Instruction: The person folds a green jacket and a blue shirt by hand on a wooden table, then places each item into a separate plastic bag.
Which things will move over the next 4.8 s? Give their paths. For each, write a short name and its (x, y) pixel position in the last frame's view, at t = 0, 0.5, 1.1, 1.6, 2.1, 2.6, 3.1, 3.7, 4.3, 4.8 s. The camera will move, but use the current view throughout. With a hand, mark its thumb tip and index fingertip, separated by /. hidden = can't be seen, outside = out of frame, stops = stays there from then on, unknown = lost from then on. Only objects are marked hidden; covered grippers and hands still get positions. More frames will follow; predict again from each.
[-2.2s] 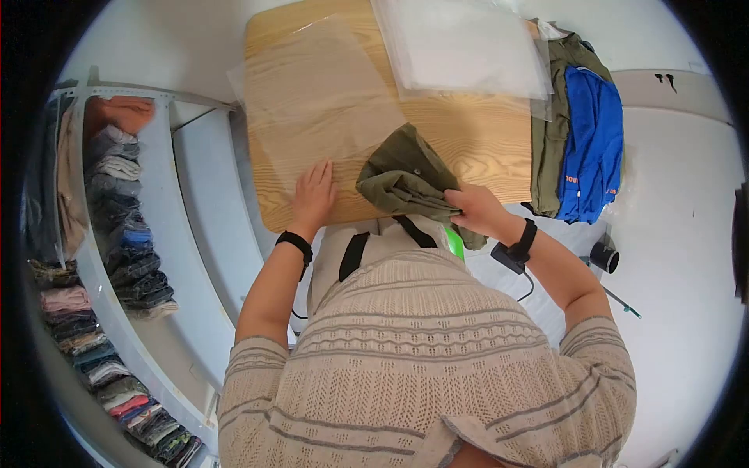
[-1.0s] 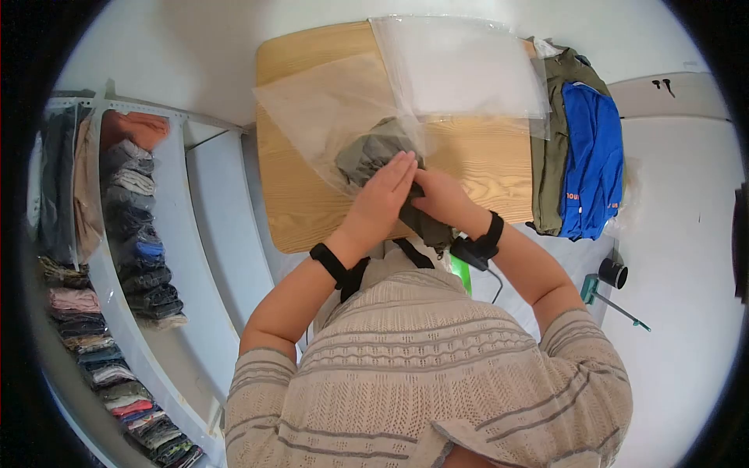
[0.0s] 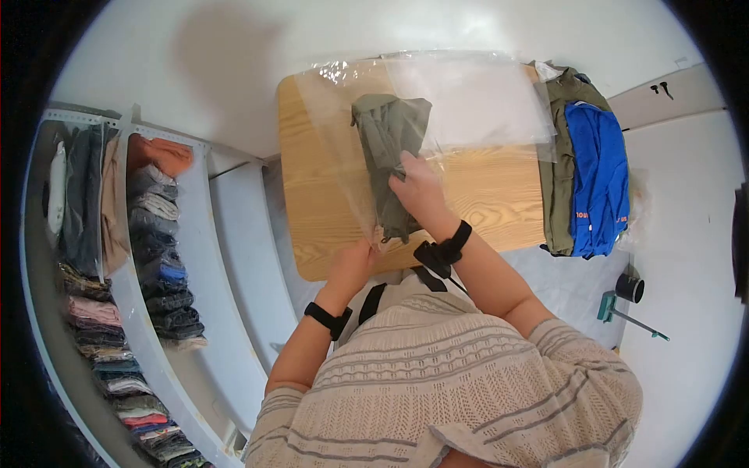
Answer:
folded olive green jacket: (391, 146) (361, 163) (361, 179) (350, 167) (353, 170) (349, 168) (345, 164) (346, 160) (343, 163) (343, 167)
clear plastic bag: (365, 138) (350, 174) (358, 183) (350, 176) (357, 176) (354, 174) (348, 170) (350, 170) (351, 181) (352, 184)
left hand: (371, 247)/(368, 240) (364, 265)/(362, 260) (356, 275)/(353, 277) (357, 275)/(354, 279) (389, 238)/(382, 217) (399, 219)/(405, 202) (398, 221)/(401, 198) (380, 238)/(384, 215) (316, 226)/(312, 226) (318, 226)/(321, 234)
right hand: (391, 178)/(403, 165) (357, 186)/(364, 165) (361, 246)/(345, 227) (356, 227)/(336, 218) (402, 223)/(402, 207) (392, 199)/(382, 203) (386, 196)/(382, 191) (352, 204)/(339, 214) (429, 215)/(427, 221) (412, 191)/(418, 193)

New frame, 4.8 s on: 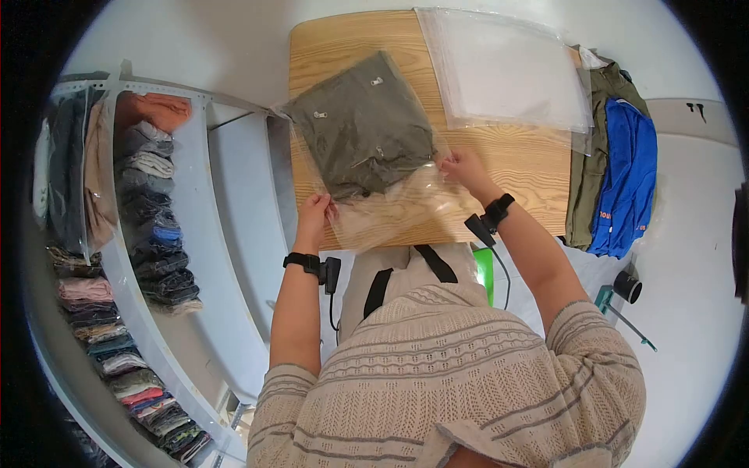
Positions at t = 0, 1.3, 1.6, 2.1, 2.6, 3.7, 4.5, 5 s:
folded olive green jacket: (362, 126) (378, 161) (379, 132) (372, 135) stops
clear plastic bag: (370, 146) (384, 183) (383, 153) (381, 155) (383, 155) (380, 142) stops
left hand: (328, 192)/(331, 200) (271, 189)/(282, 209) (337, 197)/(334, 212) (319, 212)/(317, 195) (335, 224)/(345, 211) (322, 189)/(326, 201) (323, 186)/(324, 194) (322, 189)/(314, 186)
right hand: (438, 162)/(444, 165) (484, 140)/(471, 159) (445, 184)/(444, 191) (475, 188)/(474, 175) (456, 200)/(441, 191) (451, 167)/(455, 180) (444, 170)/(447, 170) (385, 187)/(376, 163)

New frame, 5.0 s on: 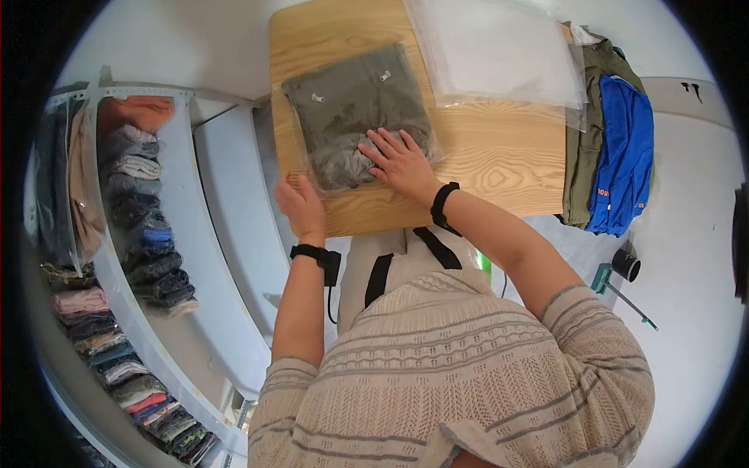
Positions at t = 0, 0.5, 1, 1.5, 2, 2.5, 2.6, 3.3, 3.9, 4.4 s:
left hand: (307, 176)/(299, 174) (361, 152)/(349, 121) (361, 149)/(349, 120) (357, 148)/(348, 119) (355, 139)/(338, 103) unknown
right hand: (372, 170)/(362, 145) (379, 151)/(364, 131) (377, 148)/(363, 129) (380, 138)/(367, 113) (377, 133)/(367, 107) (376, 143)/(363, 119) (376, 141)/(362, 117) (375, 139)/(363, 114) (369, 130)/(358, 99) (369, 125)/(359, 96)

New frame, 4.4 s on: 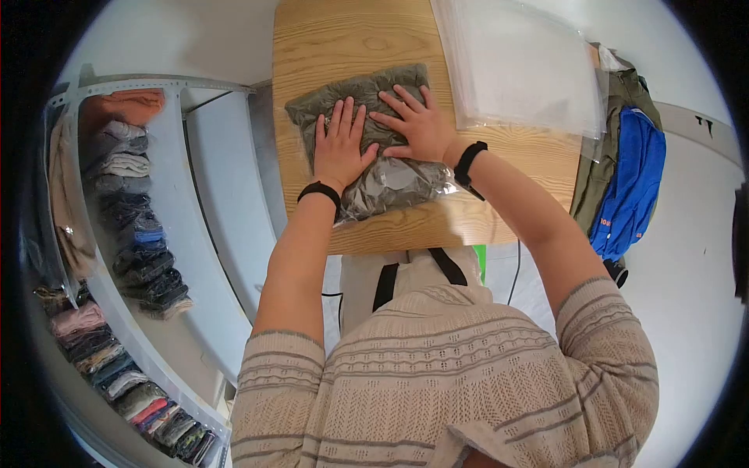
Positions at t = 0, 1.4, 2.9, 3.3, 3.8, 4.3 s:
folded olive green jacket: (369, 140) (369, 140) (379, 173) (384, 172) (379, 174) (346, 167)
clear plastic bag: (369, 144) (369, 144) (375, 173) (381, 172) (377, 174) (346, 167)
left hand: (374, 143)/(363, 106) (361, 224)/(358, 181) (274, 149)/(277, 146) (307, 165)/(308, 162) (312, 149)/(282, 140) (293, 185)/(290, 193)
right hand: (386, 148)/(377, 113) (408, 202)/(397, 172) (457, 102)/(451, 112) (444, 136)/(448, 126) (435, 135)/(443, 121) (394, 115)/(400, 97)

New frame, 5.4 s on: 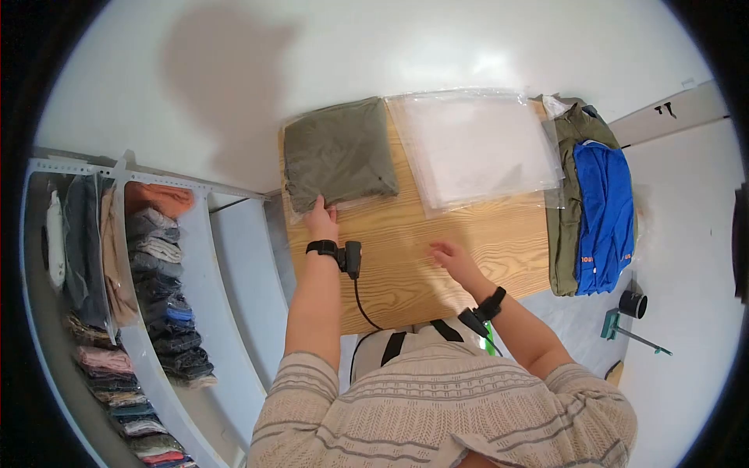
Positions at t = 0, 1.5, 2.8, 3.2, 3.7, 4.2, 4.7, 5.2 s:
blue shirt: (603, 216) (596, 213) (541, 330) (556, 323) (538, 340) (485, 346) (500, 322) (511, 294)
left hand: (318, 197)/(321, 201) (330, 374)/(333, 374) (492, 367)/(501, 313) (502, 334)/(512, 304) (333, 336)/(331, 315) (475, 348)/(477, 335) (419, 320)/(419, 305) (397, 278)/(383, 263)
right hand: (433, 253)/(430, 245) (626, 174)/(627, 169) (570, 324)/(573, 309) (608, 344)/(616, 327) (629, 321)/(641, 306) (502, 361)/(505, 332) (564, 331)/(550, 316) (595, 321)/(577, 309)

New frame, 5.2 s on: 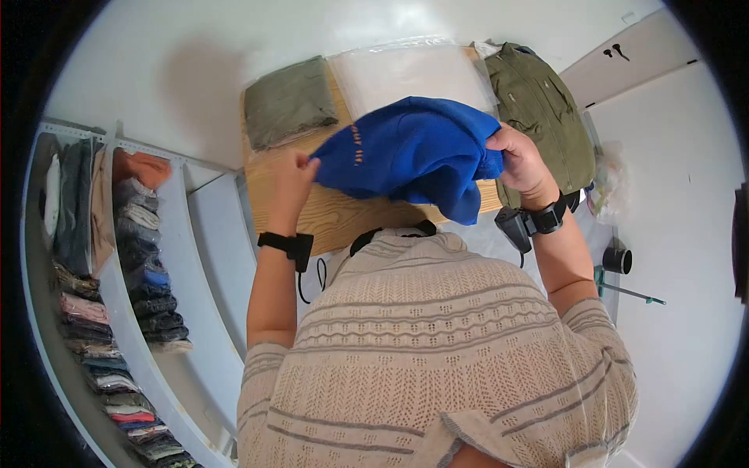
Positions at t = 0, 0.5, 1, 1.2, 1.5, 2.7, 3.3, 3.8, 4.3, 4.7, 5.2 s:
blue shirt: (412, 152) (461, 155) (441, 161) (390, 196) (391, 200) (415, 183) (429, 119) (403, 112) (395, 127) (400, 125) (395, 135)
left hand: (317, 166)/(306, 156) (373, 208)/(376, 180) (284, 177)/(284, 154) (278, 192)/(280, 179) (296, 211)/(298, 201) (284, 197)/(289, 181) (286, 106)/(284, 99) (310, 105)/(298, 98) (324, 173)/(321, 176) (310, 174)/(310, 173) (260, 186)/(260, 179)
right hand: (489, 138)/(463, 130) (546, 143)/(519, 127) (594, 168)/(582, 145) (514, 190)/(509, 197) (456, 196)/(456, 201) (510, 177)/(505, 169) (563, 75)/(557, 67) (470, 79)/(469, 68) (456, 180)/(454, 182) (489, 175)/(482, 180) (468, 214)/(476, 210)

